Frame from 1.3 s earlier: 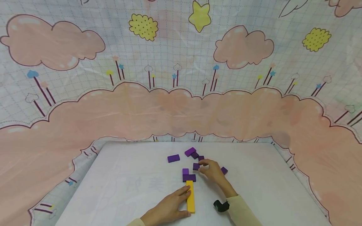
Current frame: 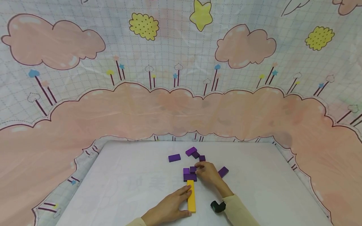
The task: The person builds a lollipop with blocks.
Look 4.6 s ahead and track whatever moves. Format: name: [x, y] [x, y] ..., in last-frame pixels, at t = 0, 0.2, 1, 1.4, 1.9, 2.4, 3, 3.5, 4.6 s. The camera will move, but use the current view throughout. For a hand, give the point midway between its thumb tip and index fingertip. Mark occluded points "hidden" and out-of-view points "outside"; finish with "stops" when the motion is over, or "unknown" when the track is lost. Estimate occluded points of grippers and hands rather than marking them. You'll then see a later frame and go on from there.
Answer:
right hand: [192, 169] [191, 170] [191, 170] [191, 170] [192, 166] [198, 163] [208, 162] [216, 164] [219, 173]

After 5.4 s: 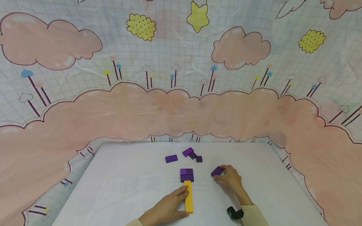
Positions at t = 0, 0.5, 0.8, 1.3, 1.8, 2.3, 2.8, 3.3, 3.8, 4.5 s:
dark purple rectangular block: [217, 171] [213, 170] [210, 169] [207, 168] [203, 168] [200, 168] [198, 167] stops
right hand: [214, 172] [210, 170] [207, 169] [203, 169] [200, 168] [197, 168] [195, 168] stops

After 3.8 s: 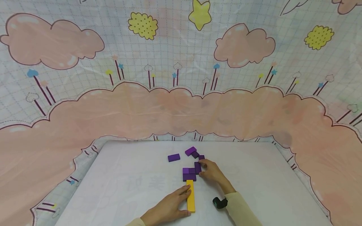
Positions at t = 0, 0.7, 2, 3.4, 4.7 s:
left hand: [188, 202] [188, 202] [189, 203] [170, 171] [163, 155]

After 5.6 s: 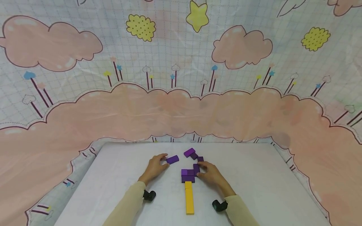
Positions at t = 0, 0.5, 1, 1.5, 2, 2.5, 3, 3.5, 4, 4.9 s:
purple rectangular block: [172, 159] [173, 161] [174, 161] [173, 161] [172, 162] [172, 164] [174, 167] [177, 169] stops
left hand: [165, 160] [168, 161] [171, 159] [170, 160] [170, 162] [170, 165] [172, 167] [174, 170] stops

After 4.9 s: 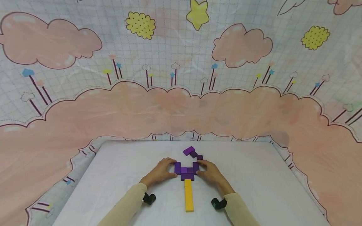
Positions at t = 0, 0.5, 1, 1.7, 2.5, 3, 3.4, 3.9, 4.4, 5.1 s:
right hand: [193, 167] [193, 167] [193, 167] [193, 167] [198, 160] stops

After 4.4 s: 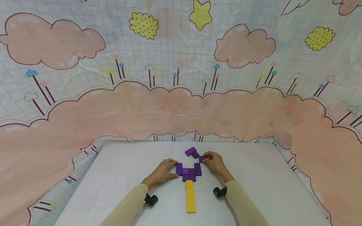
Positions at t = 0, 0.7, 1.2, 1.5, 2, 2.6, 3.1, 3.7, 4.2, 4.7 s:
small purple cube block: [201, 159] [201, 159] [200, 159] [197, 159] [193, 161] [189, 162] [187, 162] stops
right hand: [200, 158] [200, 158] [198, 157] [197, 158] [192, 159] [188, 160] [185, 161] stops

